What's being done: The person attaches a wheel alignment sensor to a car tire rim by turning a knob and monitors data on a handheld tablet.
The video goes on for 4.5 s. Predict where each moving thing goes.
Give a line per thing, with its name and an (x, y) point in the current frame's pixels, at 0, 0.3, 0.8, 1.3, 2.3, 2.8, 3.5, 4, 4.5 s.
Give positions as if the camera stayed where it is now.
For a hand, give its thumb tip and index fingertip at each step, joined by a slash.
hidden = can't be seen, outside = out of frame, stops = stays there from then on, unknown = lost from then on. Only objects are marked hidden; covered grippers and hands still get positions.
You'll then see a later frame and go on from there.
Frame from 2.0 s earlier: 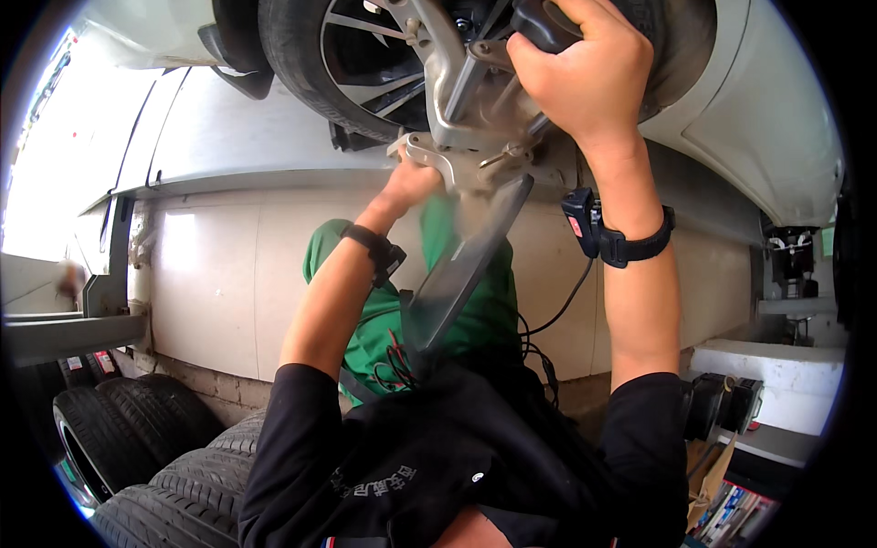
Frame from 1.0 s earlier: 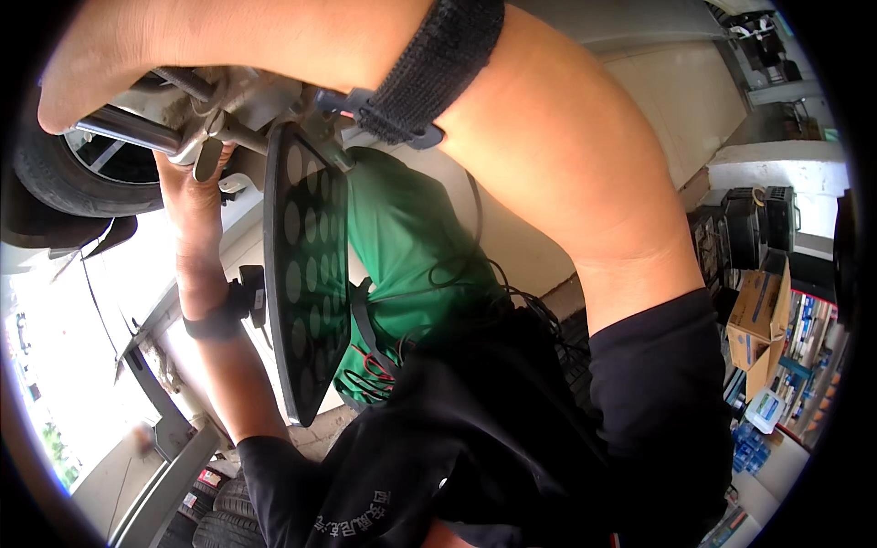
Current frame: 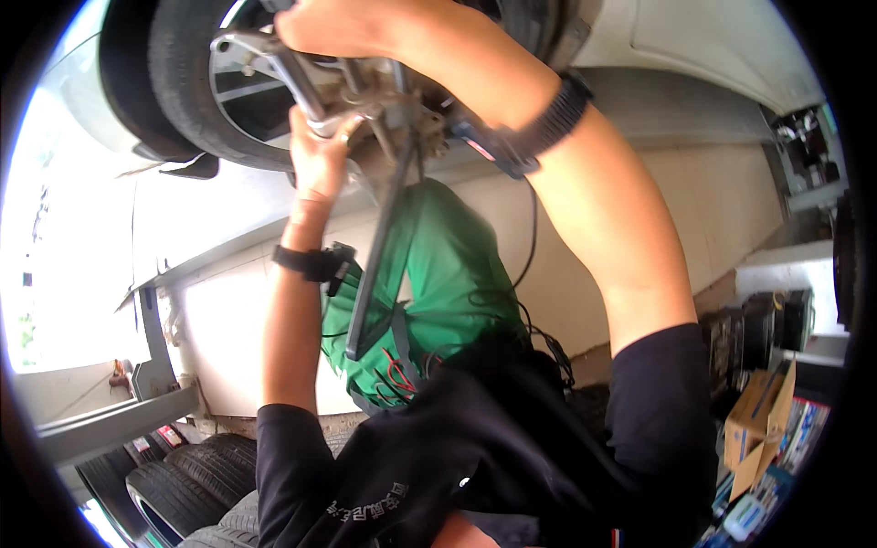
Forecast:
metal wheel alignment clamp with black knob and target plate: (381, 116) (380, 117) (375, 124) (372, 115) (390, 101) (378, 104) stops
left hand: (351, 123)/(326, 98) (379, 124)/(331, 107) (379, 128)/(333, 108) (383, 134)/(334, 113) (403, 119)/(343, 106) stops
right hand: (297, 12)/outside (286, 27)/outside (289, 42)/outside (281, 38)/outside (345, 20)/outside (298, 10)/outside (337, 25)/outside (339, 19)/outside (309, 5)/outside

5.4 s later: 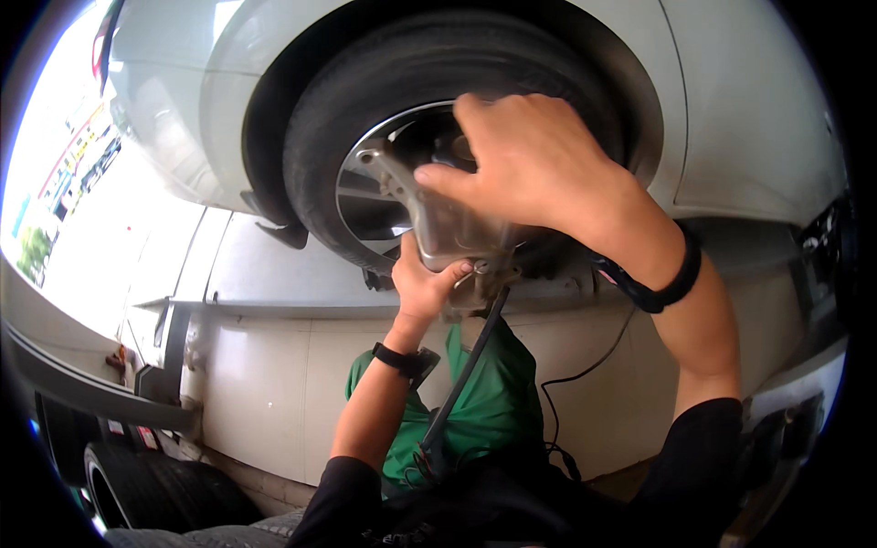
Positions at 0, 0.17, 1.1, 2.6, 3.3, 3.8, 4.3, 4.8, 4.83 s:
right hand: (441, 169)/(486, 140) (463, 182)/(451, 156) (447, 184)/(465, 146) (500, 204)/(475, 166) (458, 195)/(468, 146) (497, 188)/(466, 169) (459, 193)/(509, 173) (458, 201)/(513, 168) (463, 203)/(495, 172)

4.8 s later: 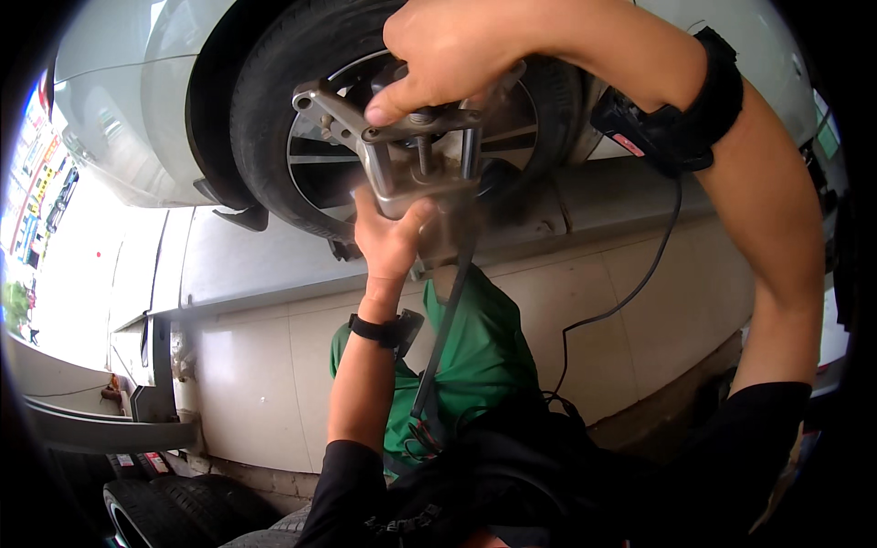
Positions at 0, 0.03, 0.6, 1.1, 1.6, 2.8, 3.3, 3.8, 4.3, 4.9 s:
metal wheel alignment clamp with black knob and target plate: (434, 195) (433, 195) (435, 192) (433, 196) (434, 192) (426, 190) (429, 198) (415, 182) (430, 185) (419, 184)
left hand: (426, 198)/(392, 188) (427, 198)/(392, 189) (431, 196)/(392, 188) (423, 198)/(385, 182) (424, 194)/(389, 185) (424, 191)/(384, 176) (432, 197)/(382, 179) (448, 188)/(387, 174) (467, 182)/(402, 176) (464, 183)/(397, 183)
right hand: (405, 132)/(463, 97) (411, 133)/(443, 102) (452, 129)/(401, 92) (452, 141)/(402, 102) (408, 142)/(438, 104) outside outside (389, 84)/(384, 77) (423, 64)/(421, 39) (380, 76)/(388, 62)

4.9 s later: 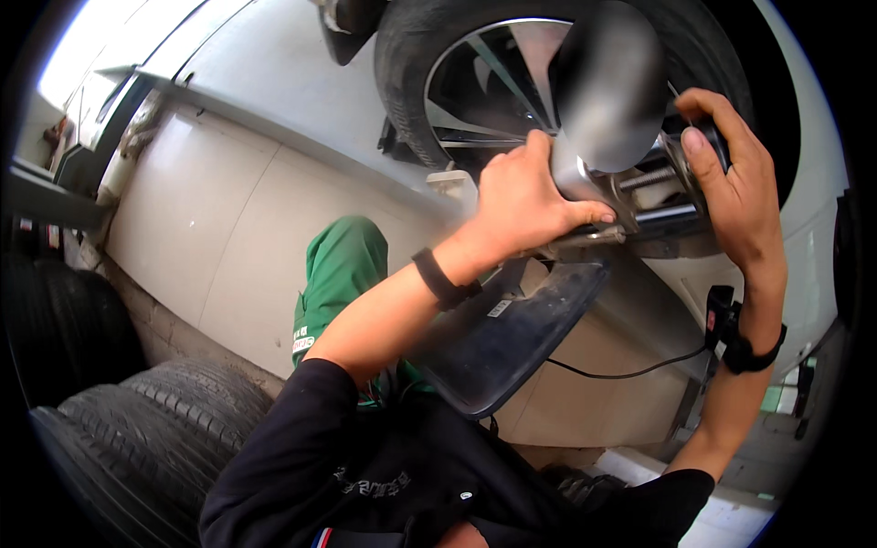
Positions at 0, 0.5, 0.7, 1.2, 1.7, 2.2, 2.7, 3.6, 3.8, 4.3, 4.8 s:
metal wheel alignment clamp with black knob and target plate: (592, 199) (637, 224) (654, 230) (487, 210) (531, 179) (540, 189) (543, 197) (563, 211) (564, 198) (563, 206) (569, 208)
left hand: (605, 223)/(545, 158) (553, 179)/(526, 151) (384, 169)/(391, 190) (401, 192)/(413, 202) (424, 190)/(439, 190) (438, 191)/(453, 184) (437, 200)/(449, 197) (456, 210)/(463, 210) stops
right hand: (693, 128)/(693, 116) (696, 139)/(693, 127) (697, 139)/(695, 134) (735, 164)/(719, 158) (726, 166)/(715, 167) (677, 111)/(674, 102) (674, 104)/(667, 109) (687, 132)/(688, 134) (704, 150)/(703, 120) (692, 164)/(700, 124) (694, 157)/(694, 149)

